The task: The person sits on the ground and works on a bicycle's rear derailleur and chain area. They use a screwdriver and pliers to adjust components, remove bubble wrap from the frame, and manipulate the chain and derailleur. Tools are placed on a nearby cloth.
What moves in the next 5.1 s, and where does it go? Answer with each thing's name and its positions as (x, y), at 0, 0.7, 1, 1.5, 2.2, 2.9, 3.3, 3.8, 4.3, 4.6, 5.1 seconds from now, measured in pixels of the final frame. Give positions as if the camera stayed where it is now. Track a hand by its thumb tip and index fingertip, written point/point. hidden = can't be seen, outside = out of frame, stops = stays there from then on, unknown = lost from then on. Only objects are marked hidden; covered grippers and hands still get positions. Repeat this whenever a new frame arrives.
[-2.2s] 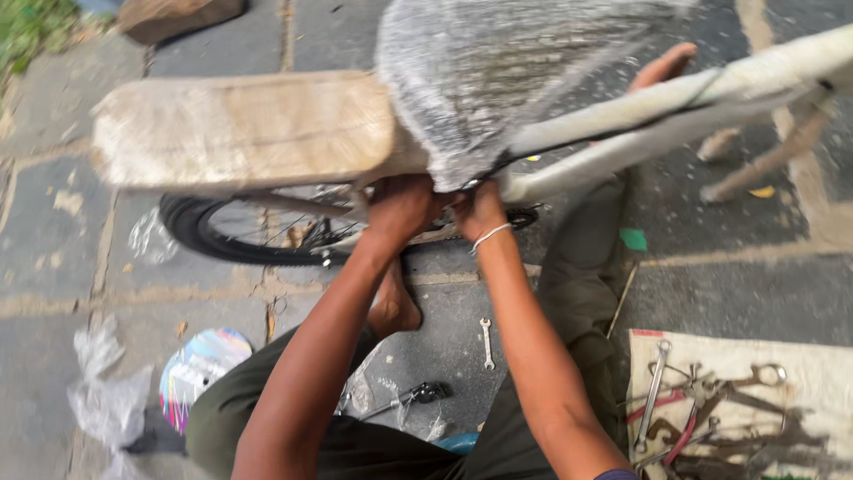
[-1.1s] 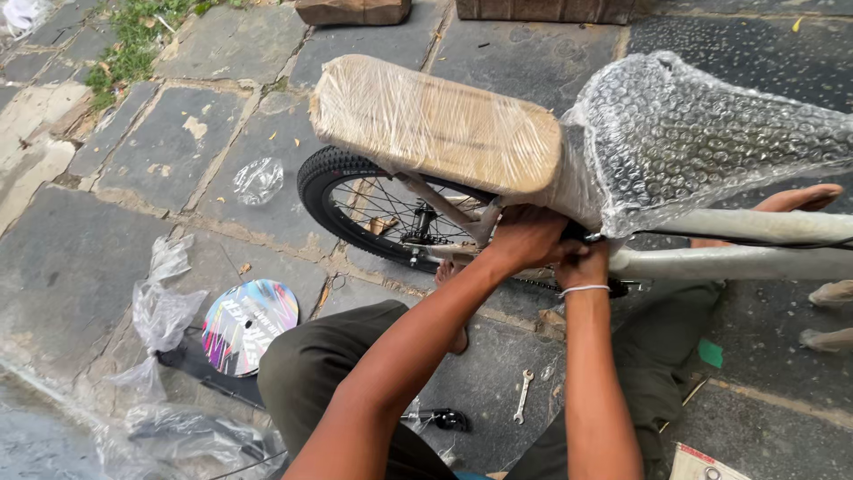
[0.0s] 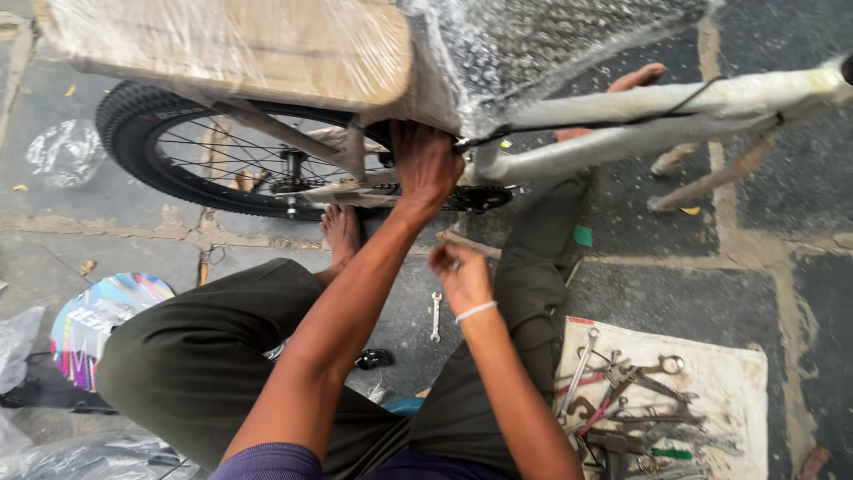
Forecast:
black bicycle brake caliper: hidden (418, 157) (428, 152) (421, 175) (367, 286) (382, 298) (393, 313) (397, 317) (399, 316) (411, 304) (425, 309)
left hand: (453, 152)/(448, 129) (421, 145)/(417, 140) (421, 154)/(420, 135) (427, 179)/(422, 153) (365, 299)/(366, 275) (383, 306)/(383, 286) (367, 308)/(390, 295) (369, 310)/(398, 299) (371, 306)/(405, 297) (385, 299)/(414, 285) (443, 336)/(421, 274)
right hand: (450, 238)/(442, 237) (523, 224)/(520, 211) (543, 101)/(566, 83) (547, 85)/(551, 87) (565, 99)/(565, 84) (441, 305)/(436, 303) (421, 319)/(423, 306) (414, 322)/(413, 308) (415, 317)/(416, 305) (429, 304)/(437, 298) (460, 301)/(454, 286)

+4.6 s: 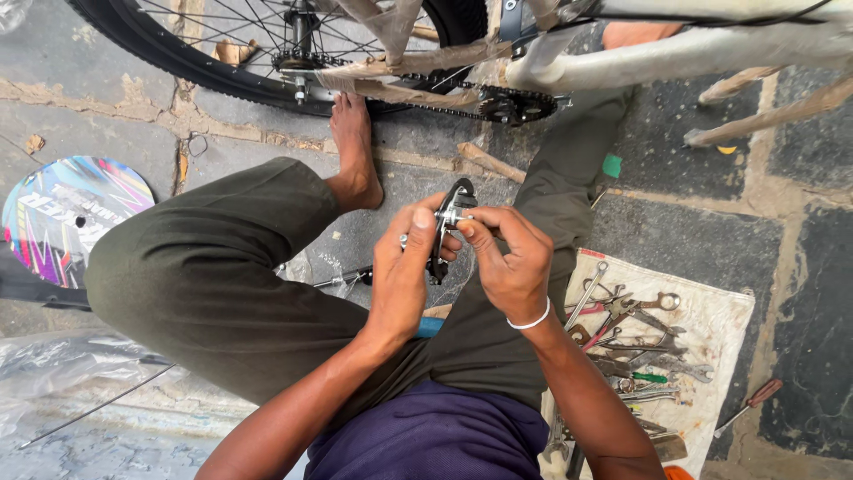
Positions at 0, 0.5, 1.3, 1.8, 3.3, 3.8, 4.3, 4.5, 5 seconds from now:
black bicycle brake caliper: (446, 224) (463, 231) (457, 239) (423, 251) (456, 237) (466, 205) (476, 214) (480, 214) (483, 171)
pink-handled pliers: (608, 319) (608, 319) (608, 319) (608, 319) (578, 225) (569, 233) (551, 252) (551, 253) (537, 237)
left hand: (425, 216)/(451, 202) (479, 261)/(463, 190) (454, 265)/(461, 207) (425, 258)/(424, 232) (468, 260)/(484, 210) (442, 246)/(463, 133) (419, 248)/(466, 147) (421, 246)/(470, 147) (421, 177)/(498, 94)
right hand: (465, 225)/(472, 218) (513, 226)/(508, 209) (486, 263)/(495, 268) (568, 321)/(565, 314) (527, 246)/(540, 246) (537, 284)/(538, 277) (536, 291)/(522, 265) (536, 294)/(525, 271) (518, 277)/(510, 277)

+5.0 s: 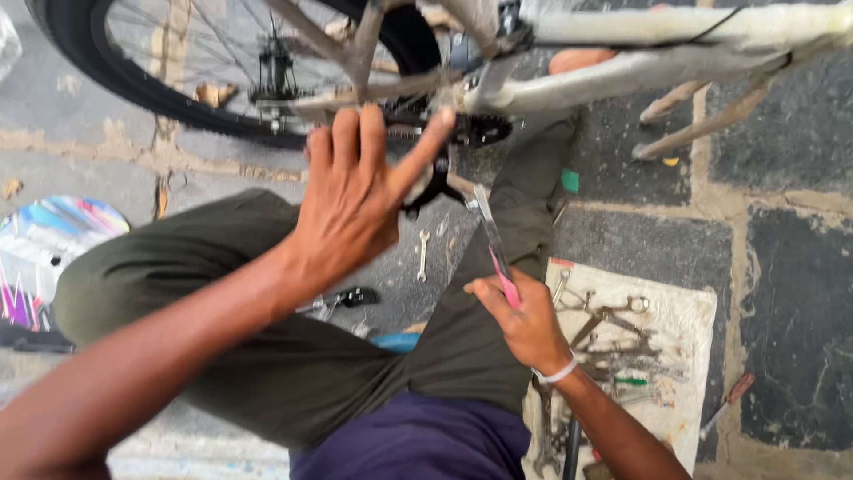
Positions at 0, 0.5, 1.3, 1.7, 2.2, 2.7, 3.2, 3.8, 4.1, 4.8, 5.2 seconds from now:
black bicycle brake caliper: (436, 184) (459, 243) (474, 214) (373, 165) (359, 162) (385, 173) (388, 167) (389, 175) (392, 168) (403, 186) (389, 173)
pink-handled pliers: (496, 247) (551, 244) (541, 256) (447, 274) (494, 228) (496, 293) (510, 243) (495, 295) (512, 242) (501, 313) (513, 246)
left hand: (381, 195)/(440, 114) (428, 342)/(487, 210) (502, 199)/(539, 217) (387, 140)/(398, 125) (387, 136)/(412, 151) (423, 160)/(444, 169) (416, 142)/(444, 162) (430, 161)/(450, 169) (415, 141)/(444, 160) (428, 168)/(459, 183) (414, 147)/(440, 170)
right hand: (483, 287)/(477, 289) (535, 269)/(541, 253) (555, 264)/(568, 248) (440, 325)/(430, 304) (542, 257)/(512, 222) (523, 317)/(523, 323) (550, 267)/(540, 238) (510, 338)/(500, 320) (551, 277)/(552, 232) (519, 355)/(509, 342) (545, 276)/(553, 248)

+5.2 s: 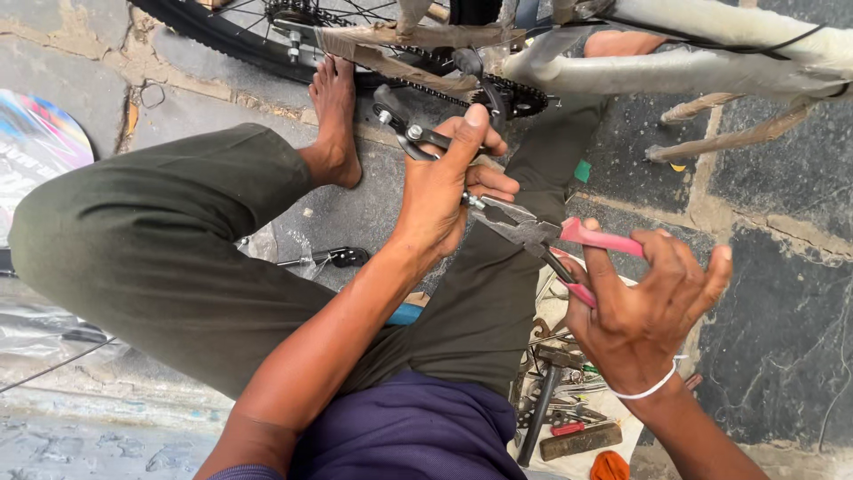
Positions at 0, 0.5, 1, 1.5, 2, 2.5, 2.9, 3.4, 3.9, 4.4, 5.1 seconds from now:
black bicycle brake caliper: (433, 136) (444, 142) (434, 138) (444, 147) (432, 146) (460, 158) (423, 111) (439, 119) (433, 118) (457, 127) (465, 122)
pink-handled pliers: (544, 236) (507, 289) (541, 240) (517, 277) (563, 281) (536, 240) (547, 294) (570, 234) (562, 248) (572, 242) (587, 236)
left hand: (470, 112)/(489, 143) (494, 139)/(512, 159) (475, 121)/(492, 153) (493, 140)/(513, 156) (474, 115)/(495, 131) (514, 124)/(526, 141) (478, 90)/(496, 123) (483, 94)/(508, 124) (485, 97)/(505, 123) (503, 104)/(524, 131) (506, 100)/(525, 129)
right hand: (574, 273)/(590, 247) (541, 353)/(517, 331) (570, 279)/(581, 254) (528, 342)/(507, 337) (502, 305)/(499, 281) (512, 277)/(513, 261) (538, 319)/(538, 305) (593, 274)/(599, 241) (580, 309)/(582, 267) (598, 273)/(624, 267) (610, 262)/(631, 230)

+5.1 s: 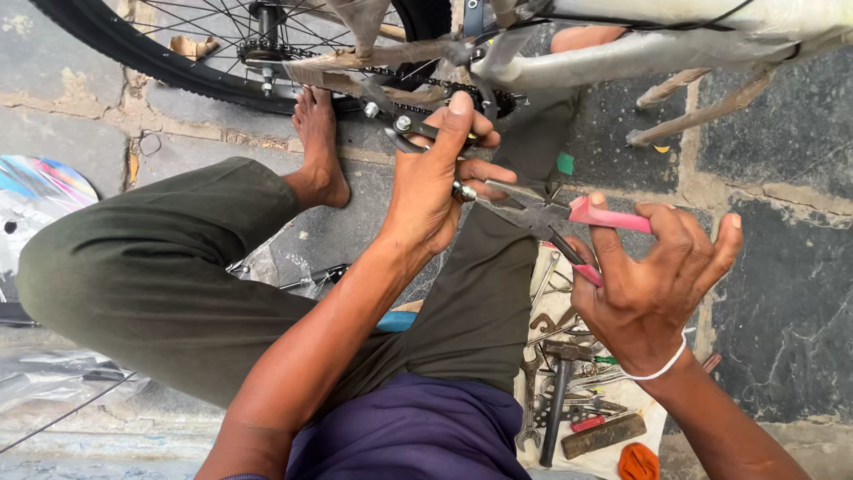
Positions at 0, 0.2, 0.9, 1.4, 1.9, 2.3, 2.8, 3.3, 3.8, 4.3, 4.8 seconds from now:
black bicycle brake caliper: (421, 128) (419, 132) (413, 125) (447, 158) (348, 133) (375, 138) (392, 157) (354, 205) (313, 285) (349, 255) (418, 318)
pink-handled pliers: (549, 219) (546, 225) (547, 222) (505, 297) (437, 207) (440, 172) stops
small silver open-end wrench: hidden hidden hidden hidden hidden hidden hidden (421, 225) (411, 228) (399, 233) (436, 307)
left hand: (453, 103)/(480, 128) (454, 108)/(478, 132) (449, 97)/(472, 121) (498, 167)/(515, 186) (367, 95)/(391, 113) (389, 113)/(419, 132) (410, 135)/(442, 161) (385, 202)/(392, 210) (305, 246)/(327, 231) (332, 210)/(365, 204) (416, 295)/(430, 261)
right hand: (579, 242)/(593, 208) (577, 249)/(596, 218) (571, 258)/(584, 213) (543, 324)/(559, 369) (421, 187)/(411, 188) (426, 202)/(435, 183) (439, 220)/(439, 218) (443, 232)/(436, 244) (393, 228)/(405, 218) (432, 271)/(420, 272) (454, 321)/(435, 317)

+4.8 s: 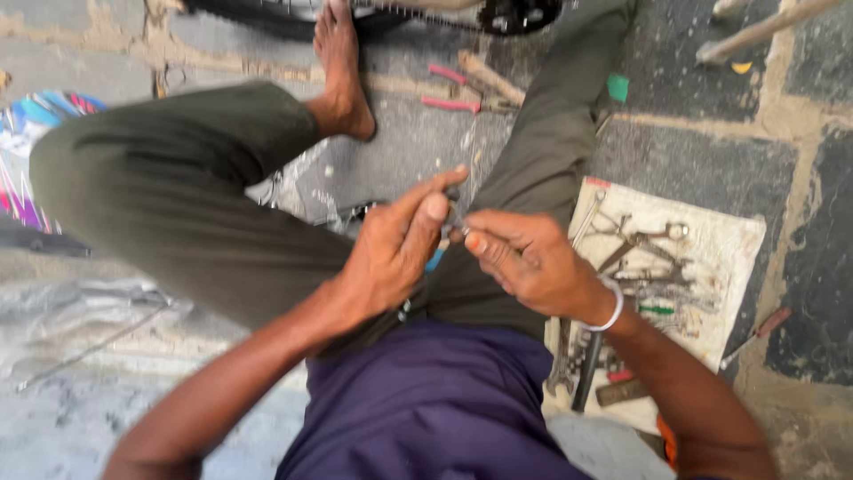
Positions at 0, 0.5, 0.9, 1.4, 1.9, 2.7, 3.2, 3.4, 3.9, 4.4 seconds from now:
black bicycle brake caliper: (440, 233) (434, 289) (407, 300) (411, 289) (426, 299) stops
small silver open-end wrench: (461, 227) (497, 227) (423, 284) (479, 241) (457, 325) (428, 250) (447, 294) (448, 277) (472, 254) (466, 276)
left hand: (437, 205)/(454, 173) (444, 264)/(460, 284) (375, 245)/(437, 282) (393, 247)/(436, 259) (419, 261)/(446, 255) (391, 264)/(453, 291) (391, 246)/(453, 287) (405, 250)/(443, 259) (411, 251)/(443, 272) (412, 261)/(447, 280)
right hand: (481, 241)/(461, 238) (498, 285)/(490, 282) (442, 284)/(451, 275) (468, 269)/(481, 258) (448, 301)/(446, 318) (440, 295)/(459, 267) (463, 290)/(438, 269) (446, 291)/(444, 268) (481, 275)/(479, 260) (491, 297)/(483, 279)

